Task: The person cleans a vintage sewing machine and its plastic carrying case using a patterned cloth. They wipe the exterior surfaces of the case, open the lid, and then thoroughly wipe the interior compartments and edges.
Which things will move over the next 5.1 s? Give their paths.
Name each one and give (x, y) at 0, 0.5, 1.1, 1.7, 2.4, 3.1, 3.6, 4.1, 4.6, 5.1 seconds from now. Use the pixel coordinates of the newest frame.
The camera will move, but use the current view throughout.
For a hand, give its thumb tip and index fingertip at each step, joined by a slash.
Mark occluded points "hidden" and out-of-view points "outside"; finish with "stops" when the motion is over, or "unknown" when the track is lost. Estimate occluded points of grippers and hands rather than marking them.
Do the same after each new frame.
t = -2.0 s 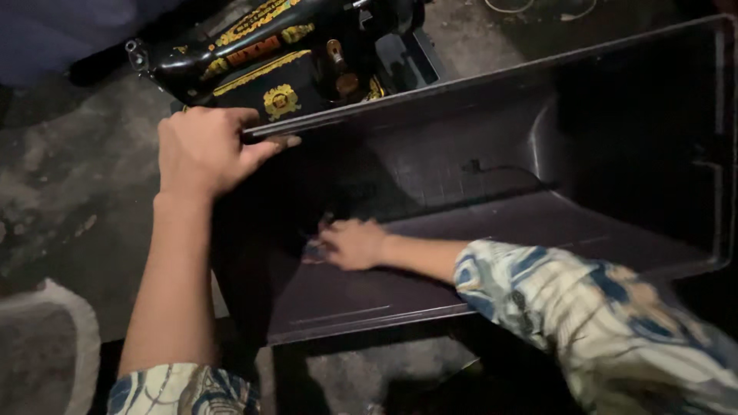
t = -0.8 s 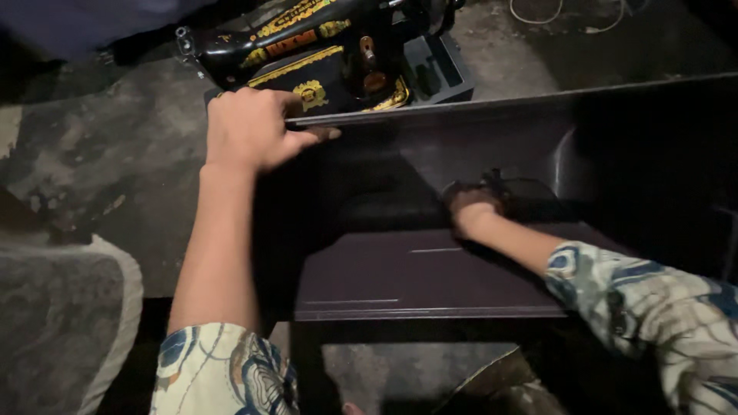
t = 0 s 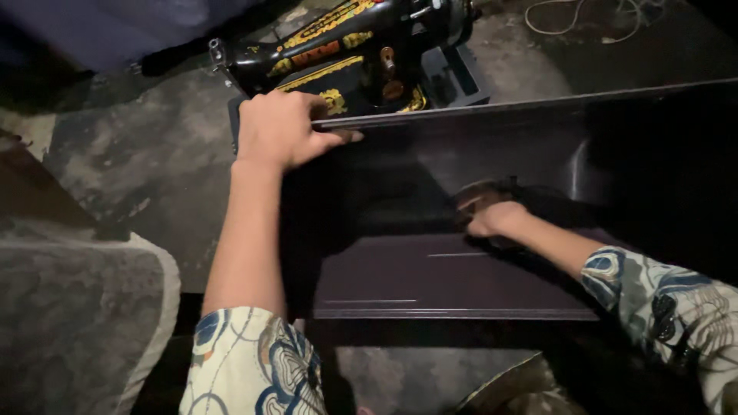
dark plastic sewing machine case lid: (496, 210) (507, 209) (513, 206) (506, 225) (505, 217) (501, 211) (503, 215) (500, 213) (514, 196) (516, 187)
small patterned cloth: (480, 201) (348, 273) (337, 284) (325, 263) (313, 259) (299, 177) (313, 170) (350, 213) (323, 145) (369, 119)
left hand: (358, 140)/(325, 115) (368, 138)/(331, 114) (358, 137)/(321, 115) (358, 143)/(324, 108) (367, 139)/(329, 111) (362, 139)/(320, 117) (352, 140)/(324, 135) (352, 140)/(323, 133) (350, 120)/(320, 122) (350, 105)/(315, 121)
right hand: (465, 230)/(471, 222) (383, 299)/(348, 283) (369, 314)/(326, 276) (340, 292)/(320, 267) (299, 256)/(299, 220) (309, 216)/(303, 199) (324, 196)/(303, 181) (362, 240)/(340, 218) (349, 163)/(342, 154) (395, 132)/(387, 130)

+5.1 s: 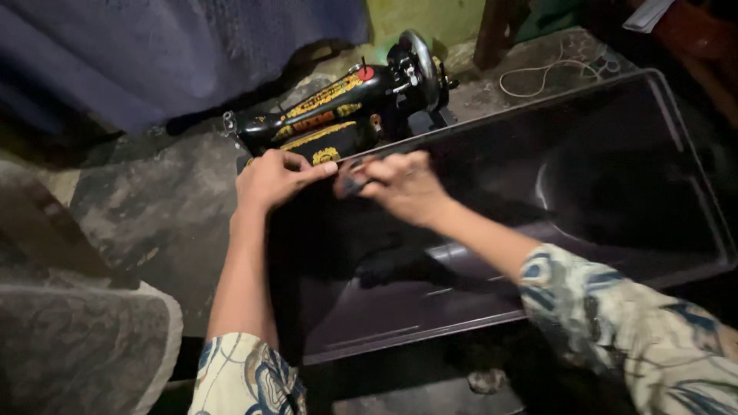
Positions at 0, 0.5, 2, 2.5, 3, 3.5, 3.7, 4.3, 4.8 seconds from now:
dark plastic sewing machine case lid: (484, 228) (482, 220) (469, 219) (460, 200) (447, 204) (448, 209) (448, 209) (443, 220) (442, 210)
small patterned cloth: (352, 179) (388, 201) (418, 141) (445, 143) (541, 107) (514, 136) (511, 142) (500, 249) (621, 78)
left hand: (333, 169)/(305, 183) (333, 171)/(304, 187) (332, 157)/(300, 169) (430, 117)/(403, 121) (422, 125)/(393, 137) (425, 130)/(391, 143) (416, 150)/(393, 142) (411, 157)/(397, 137) (411, 148)/(394, 131)
right hand: (375, 188)/(368, 187) (401, 221)/(390, 219) (445, 161)/(423, 159) (461, 156)/(446, 153) (553, 121)/(544, 117) (522, 154)/(503, 143) (521, 171)/(499, 151) (512, 257)/(500, 256) (569, 121)/(571, 113)

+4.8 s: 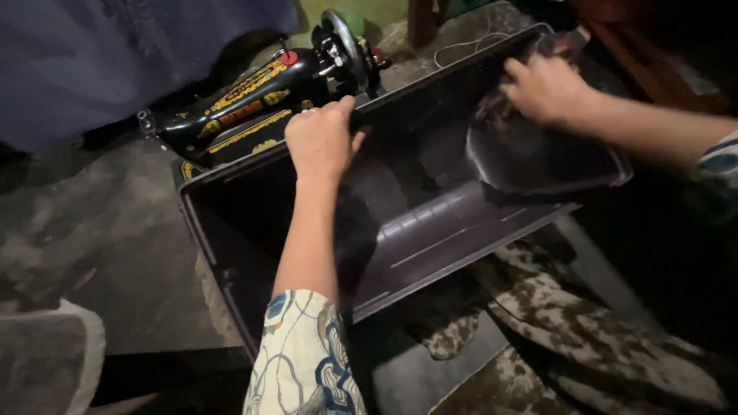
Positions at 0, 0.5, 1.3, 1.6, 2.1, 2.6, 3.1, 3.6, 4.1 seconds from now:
dark plastic sewing machine case lid: (404, 190) (420, 185) (417, 181) (412, 203) (421, 205) (425, 206) (414, 186) (414, 175) (408, 193)
small patterned cloth: (553, 52) (505, 192) (557, 192) (428, 253) (467, 212) (361, 278) (458, 239) (516, 82) (502, 128)
left hand: (366, 130)/(347, 114) (367, 133)/(351, 111) (369, 135)/(353, 117) (373, 139)/(361, 122) (377, 135)/(365, 122) (377, 139)/(367, 118) (373, 131)/(354, 122) (367, 137)/(347, 120) (369, 138)/(354, 122)
right hand: (512, 95)/(513, 89) (529, 208)/(499, 198) (530, 190)/(515, 183) (408, 259)/(403, 244) (476, 236)/(473, 224) (354, 285)/(348, 279) (440, 239)/(428, 243) (541, 102)/(538, 92) (509, 137)/(510, 133)

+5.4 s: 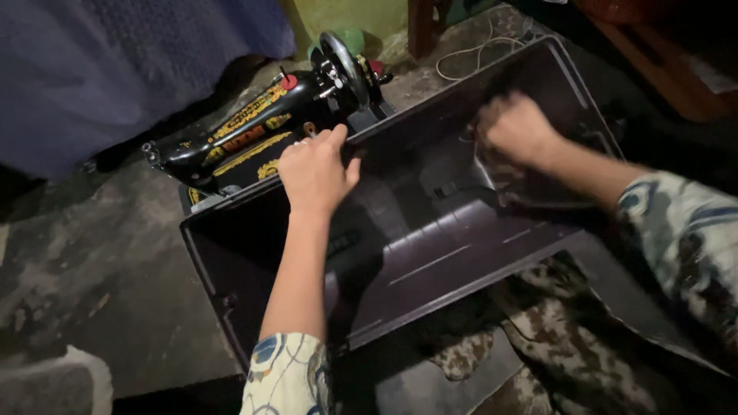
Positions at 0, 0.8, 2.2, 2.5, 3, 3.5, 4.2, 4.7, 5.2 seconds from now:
dark plastic sewing machine case lid: (409, 207) (410, 195) (419, 207) (422, 209) (418, 208) (428, 203) (422, 200) stops
small patterned cloth: (490, 144) (473, 117) (363, 237) (393, 221) (439, 220) (352, 283) (420, 238) (410, 252) (407, 237)
left hand: (356, 161)/(339, 138) (353, 158)/(334, 145) (369, 159)/(356, 144) (368, 154)/(355, 137) (372, 154)/(355, 140) (376, 156)/(359, 139) (380, 144)/(358, 138) (381, 148)/(361, 138) (375, 143)/(355, 130)
right hand: (502, 142)/(491, 127) (479, 123)/(466, 97) (357, 262)/(342, 250) (402, 241)/(400, 228) (439, 243)/(451, 234) (357, 293)/(362, 293) (446, 245)/(443, 233) (429, 264)/(402, 234) (432, 253)/(398, 223)

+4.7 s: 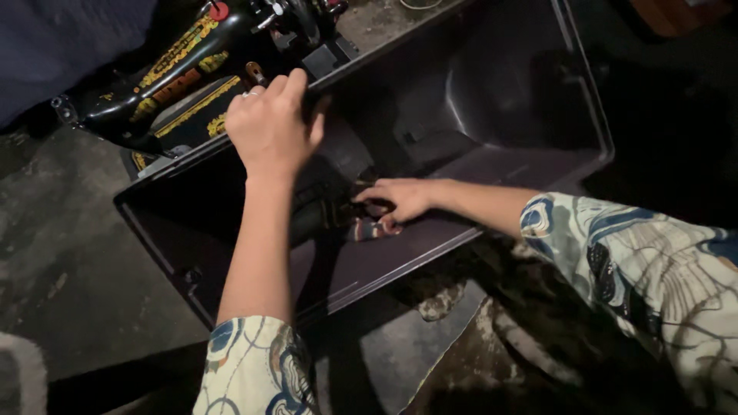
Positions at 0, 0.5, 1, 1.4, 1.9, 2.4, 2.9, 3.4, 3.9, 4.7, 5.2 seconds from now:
small patterned cloth: (369, 217) (365, 202) (381, 194) (385, 196) (387, 193) (384, 194) (408, 167) (355, 217) (323, 225) (384, 186) (333, 212)
left hand: (323, 102)/(297, 91) (314, 96)/(287, 80) (309, 90)/(282, 74) (306, 89)/(282, 71) (314, 84)/(289, 84) (311, 87)/(284, 86) (307, 85)/(282, 83) (304, 100)/(276, 77) (308, 106)/(280, 83) (308, 99)/(281, 80) (307, 97)/(286, 71)
right hand: (389, 227)/(360, 199) (392, 216)/(354, 187) (415, 195)/(374, 172) (417, 204)/(375, 178) (413, 202)/(375, 175) (411, 204)/(371, 179) (418, 189)/(412, 162) (388, 213)/(378, 204) (311, 234)/(309, 198) (404, 178)/(423, 151) (345, 220)/(342, 201)

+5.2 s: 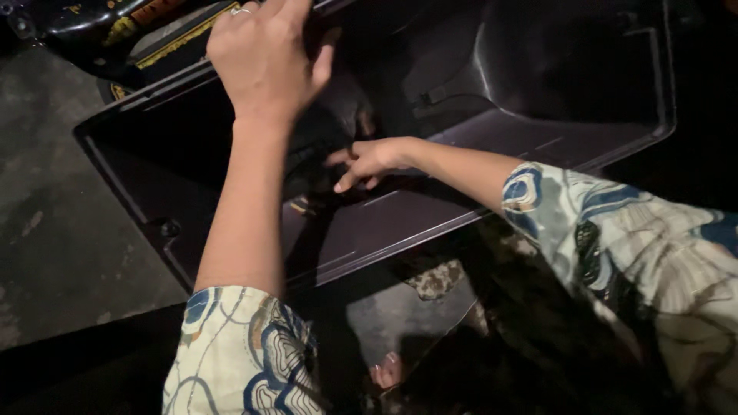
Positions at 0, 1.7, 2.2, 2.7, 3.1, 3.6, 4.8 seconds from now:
dark plastic sewing machine case lid: (386, 124) hidden hidden hidden (400, 122) (390, 116) (380, 103)
small patterned cloth: (329, 179) (357, 139) (328, 185) (418, 88) (313, 168) (404, 88) hidden
right hand: (343, 187)/(338, 167) (360, 163)/(352, 120) (311, 231)/(297, 212) (422, 109)/(410, 85) (302, 214)/(291, 211) (403, 70)/(420, 81) unknown

